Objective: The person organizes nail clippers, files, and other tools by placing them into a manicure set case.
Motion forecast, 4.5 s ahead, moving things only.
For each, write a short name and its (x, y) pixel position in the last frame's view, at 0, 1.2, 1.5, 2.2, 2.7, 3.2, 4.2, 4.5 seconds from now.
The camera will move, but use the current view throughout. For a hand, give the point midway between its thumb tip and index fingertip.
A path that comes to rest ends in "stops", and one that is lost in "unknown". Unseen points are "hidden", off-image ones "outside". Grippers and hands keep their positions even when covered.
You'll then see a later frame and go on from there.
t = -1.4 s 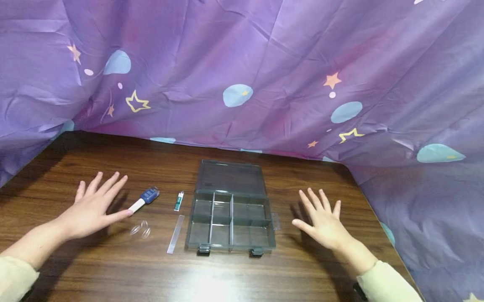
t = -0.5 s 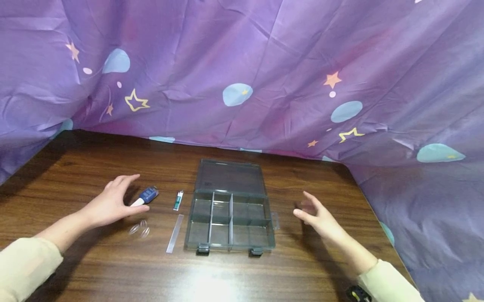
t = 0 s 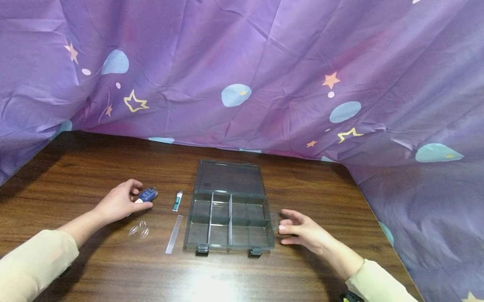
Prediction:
blue nail polish bottle with white cap: (144, 198) (146, 190) (154, 190) (187, 188) (216, 195) (240, 200) (255, 209) (255, 212)
left hand: (157, 195) (158, 189) (165, 190) (197, 189) (226, 196) (249, 200) (263, 208) (264, 208)
right hand: (287, 217) (274, 223) stops

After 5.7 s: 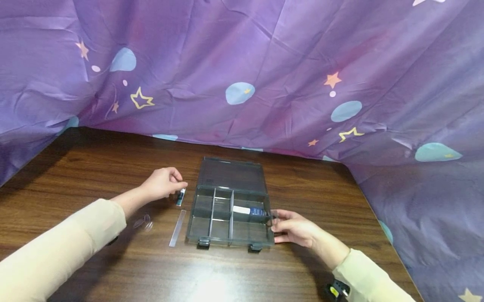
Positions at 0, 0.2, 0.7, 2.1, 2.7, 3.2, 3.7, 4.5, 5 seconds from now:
green and silver nail clipper: (181, 197) (181, 197) (181, 197) (194, 185) (214, 191) (220, 195) (221, 201) stops
left hand: (192, 183) (187, 186) (191, 193) (204, 184) (223, 189) (229, 192) (230, 194) (202, 190) (169, 198)

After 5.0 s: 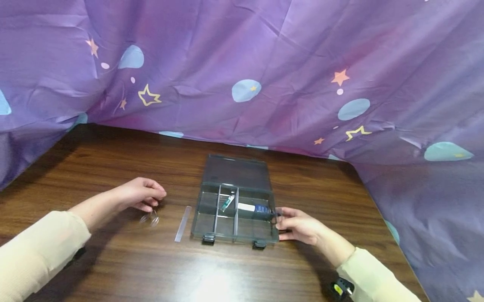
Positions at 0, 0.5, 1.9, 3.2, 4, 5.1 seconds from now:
clear artificial nail tip: (144, 218) (144, 218) (150, 206) (215, 205) (226, 214) (221, 226)
left hand: (175, 194) (158, 207) (162, 205) (224, 203) (235, 211) (169, 203)

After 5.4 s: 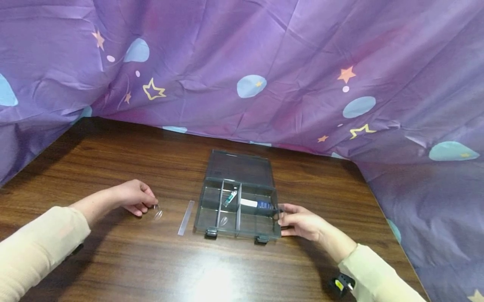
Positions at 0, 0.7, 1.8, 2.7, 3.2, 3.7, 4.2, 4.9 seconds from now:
clear artificial nail tip: (157, 207) (157, 206) (189, 201) (216, 204) (226, 208) (232, 219) stops
left hand: (166, 202) (169, 204) (200, 198) (225, 200) (234, 203) (234, 202) (209, 198) (174, 202)

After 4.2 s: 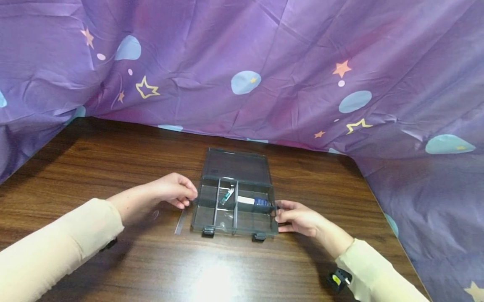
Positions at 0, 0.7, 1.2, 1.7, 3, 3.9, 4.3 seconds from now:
clear artificial nail tip: (155, 214) (155, 214) (154, 213) (155, 212) (207, 203) (222, 207) (225, 218)
left hand: (205, 196) (170, 201) (166, 213) (168, 211) (216, 200) (230, 205) (222, 201)

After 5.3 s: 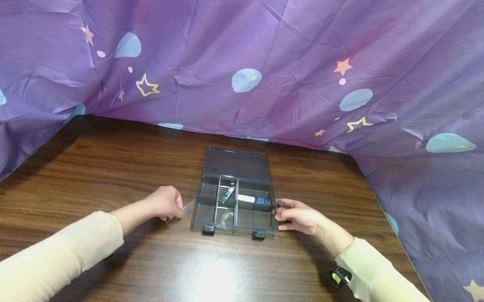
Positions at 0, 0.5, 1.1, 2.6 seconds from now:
translucent glass nail file: (181, 212) (178, 210) (173, 205) (210, 196)
left hand: (189, 212) (185, 211) (182, 205) (217, 196)

